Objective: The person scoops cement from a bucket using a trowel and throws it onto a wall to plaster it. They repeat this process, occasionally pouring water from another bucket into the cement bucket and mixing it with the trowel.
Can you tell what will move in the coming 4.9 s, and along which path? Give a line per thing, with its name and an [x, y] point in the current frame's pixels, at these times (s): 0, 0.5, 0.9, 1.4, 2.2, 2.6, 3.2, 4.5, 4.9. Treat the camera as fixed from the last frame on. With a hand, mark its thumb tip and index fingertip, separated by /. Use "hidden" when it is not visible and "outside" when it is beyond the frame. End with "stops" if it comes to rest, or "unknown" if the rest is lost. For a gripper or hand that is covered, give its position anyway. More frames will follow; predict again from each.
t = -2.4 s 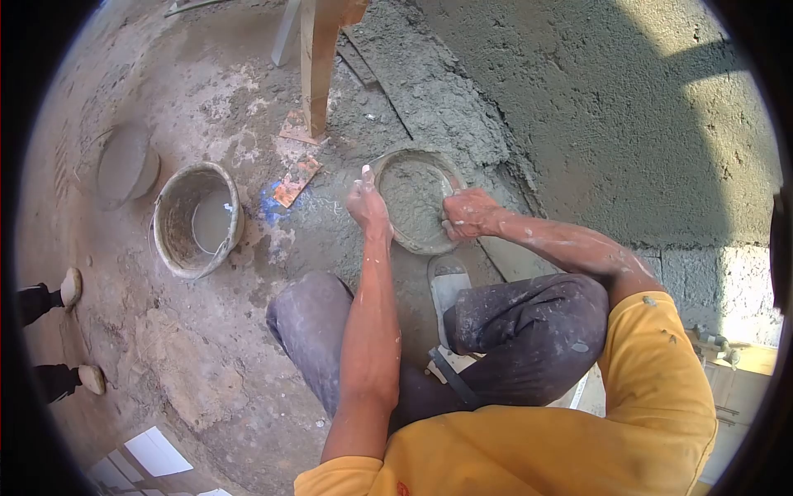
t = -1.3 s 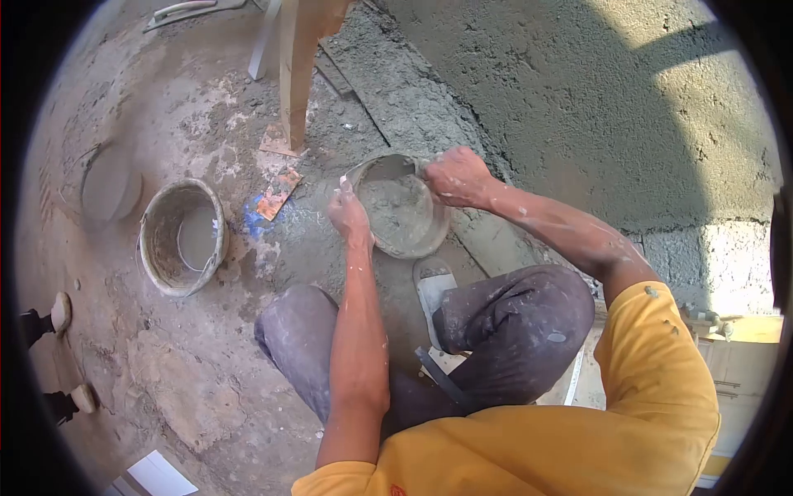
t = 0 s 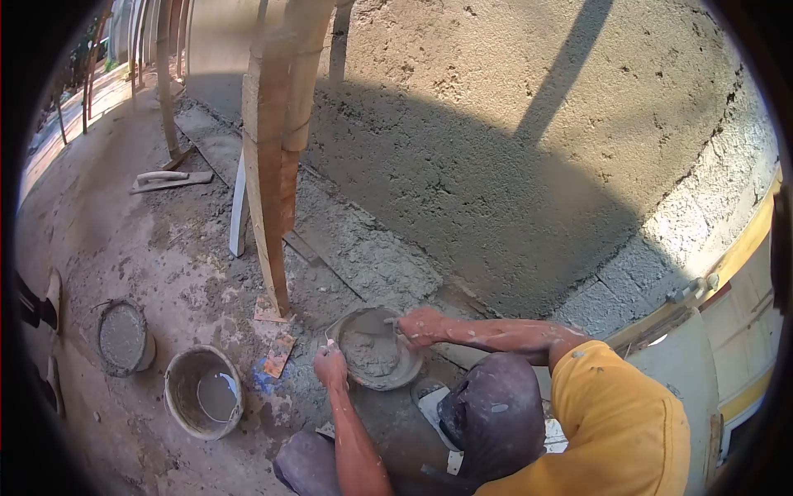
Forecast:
metal trowel with wooden handle: [382, 322] [391, 348] [391, 341] [421, 308] [414, 371] [408, 373] [431, 312] [424, 341] [444, 309]
right hand: [413, 343]/[414, 336] [402, 354]/[412, 347] [418, 352]/[420, 346] [436, 337]/[444, 331] [439, 380]/[449, 363] [434, 386]/[438, 374] [428, 346]/[435, 335] [457, 360]/[460, 352] [473, 320]/[475, 315]

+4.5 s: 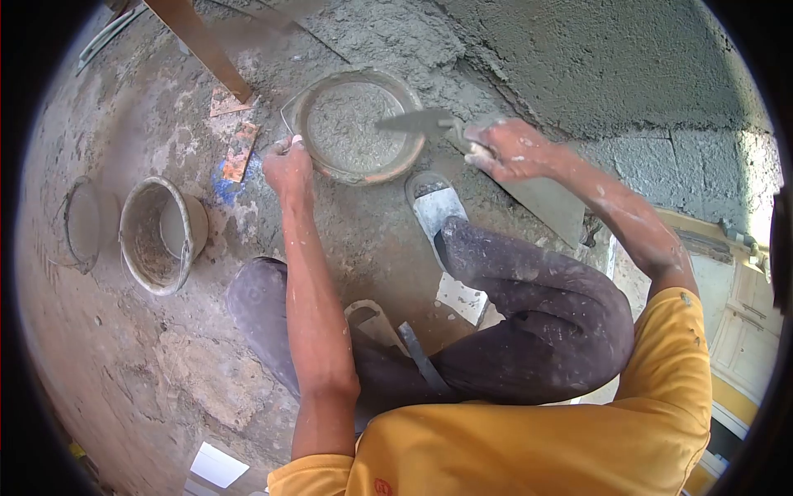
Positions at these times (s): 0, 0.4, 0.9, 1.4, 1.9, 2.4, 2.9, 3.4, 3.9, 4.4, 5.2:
metal trowel with wooden handle: [430, 123] [466, 81] [429, 14] [321, 152] [308, 92] [313, 145] [339, 174] [356, 141] [326, 128] [372, 70] [327, 66]
left hand: [299, 140]/[296, 141] [299, 140]/[297, 141] [291, 133]/[279, 123] [425, 232]/[429, 223] [174, 196]/[179, 187] [162, 212]/[166, 197] [147, 241]/[150, 226] [143, 247]/[150, 234] [150, 232]/[155, 219] [149, 227]/[156, 215] [153, 218]/[159, 204]
right hand: [476, 160]/[483, 148] [509, 108]/[513, 102] [454, 41]/[469, 44] [372, 151]/[374, 139] [360, 98]/[353, 90] [363, 130]/[357, 124] [399, 161]/[387, 147] [394, 136]/[380, 121] [374, 146]/[377, 138] [378, 97]/[401, 98] [361, 48]/[348, 49]

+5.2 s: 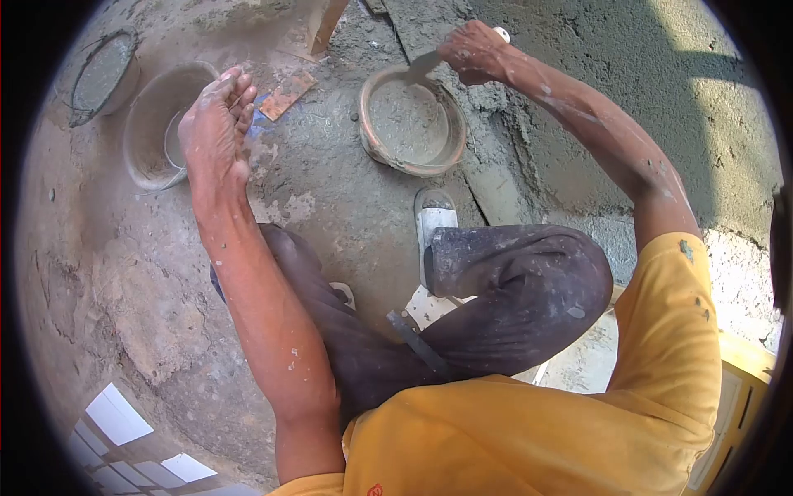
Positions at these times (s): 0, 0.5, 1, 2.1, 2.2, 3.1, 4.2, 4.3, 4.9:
round bucket of cement mortar: [411, 120] [411, 120] [411, 120] [404, 119] [401, 121] [412, 120] [467, 148] [501, 155] hidden
metal trowel with wooden handle: [430, 62] [439, 68] [509, 137] [521, 145] [520, 145] [457, 98] [507, 109] [529, 140] hidden
left hand: [229, 78]/[237, 73] [240, 73]/[248, 69] [330, 71]/[326, 77] [370, 111]/[364, 117] [365, 111]/[358, 114] [384, 137]/[381, 133] [457, 191]/[433, 162] [495, 207]/[460, 167] unknown
right hand: [463, 64]/[454, 59] [471, 84]/[468, 75] [537, 153]/[548, 160] [533, 174]/[536, 183] [533, 175]/[537, 188] [473, 139]/[472, 133] [535, 170]/[531, 153] [565, 197]/[554, 175] unknown

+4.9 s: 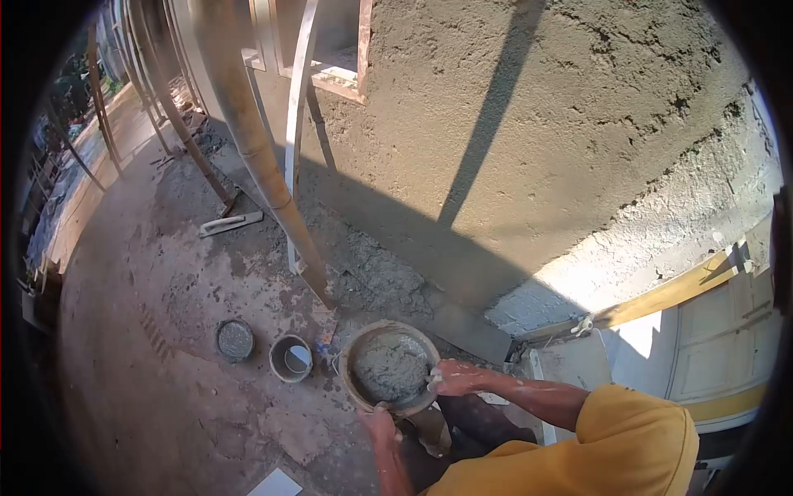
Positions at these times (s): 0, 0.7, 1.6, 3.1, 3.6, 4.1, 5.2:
round bucket of cement mortar: [389, 367] [338, 441] [354, 367] [353, 367] [352, 369] [342, 433] [363, 422]
metal trowel with wooden handle: [418, 378] [315, 259] [360, 334] [368, 319] [334, 311] outside [396, 331]
left hand: [387, 405]/[371, 395] [337, 468]/[332, 464] [354, 401]/[343, 391] [353, 399]/[344, 393] [348, 402]/[333, 390] [344, 460]/[329, 457] [358, 450]/[341, 442]
right hand: [434, 387]/[442, 381] [410, 268]/[427, 249] [389, 340]/[388, 330] [399, 322]/[396, 312] [383, 319]/[394, 300] outside [489, 310]/[486, 307]

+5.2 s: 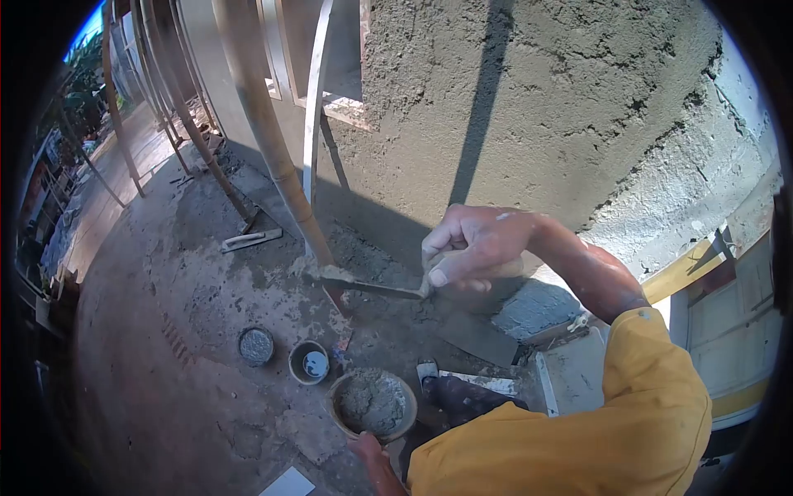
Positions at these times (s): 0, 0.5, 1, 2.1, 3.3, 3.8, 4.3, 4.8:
round bucket of cement mortar: [372, 405] [368, 412] [369, 392] [363, 397] [340, 450] [362, 408] [376, 391] [348, 444]
metal trowel with wooden handle: [382, 288] [398, 319] [383, 381] [390, 311] [443, 70] [378, 371] [379, 369] [429, 111]
left hand: [366, 432]/[352, 426] [367, 440]/[357, 433] [365, 424]/[354, 417] [359, 425]/[352, 422] [339, 460]/[333, 463] [356, 437]/[344, 428] [366, 417]/[354, 405] [339, 465]/[328, 462]
right hand: [437, 272]/[443, 275] [434, 312]/[437, 304] [410, 391]/[414, 380] [424, 300]/[426, 291] [471, 125]/[467, 142] [404, 384]/[400, 375] [407, 380]/[414, 367] [471, 114]/[475, 131]

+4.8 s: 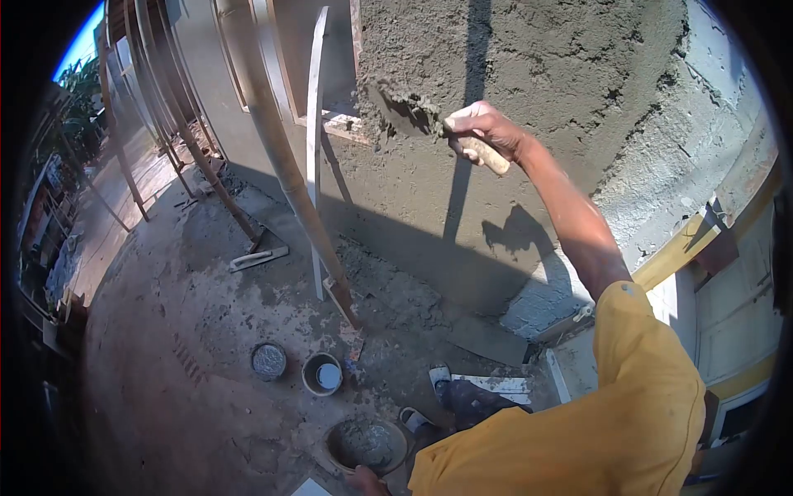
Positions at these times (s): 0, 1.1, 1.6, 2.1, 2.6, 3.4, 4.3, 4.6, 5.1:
round bucket of cement mortar: [365, 448] [414, 332] [373, 343] [280, 354] [306, 343] [340, 309] [322, 322] [349, 313] [375, 303]
metal trowel with wooden handle: [421, 119] [416, 344] [417, 287] [629, 298] [334, 315] [329, 314] [642, 120] [398, 264] [381, 317]
left hand: [357, 469]/[346, 467] [396, 358]/[389, 341] [347, 359]/[347, 343] [264, 362]/[264, 345] [282, 350]/[287, 334] [310, 319]/[315, 308] [305, 331]/[304, 314] [323, 325]/[325, 309] [348, 310]/[353, 300]
right hand: [457, 118]/[462, 133] [438, 359]/[442, 357] [421, 314]/[413, 314] [564, 223]/[580, 237] [342, 340]/[349, 332] [330, 333]/[322, 336] [586, 142]/[600, 137] [403, 298]/[409, 293] [378, 328]/[380, 336]

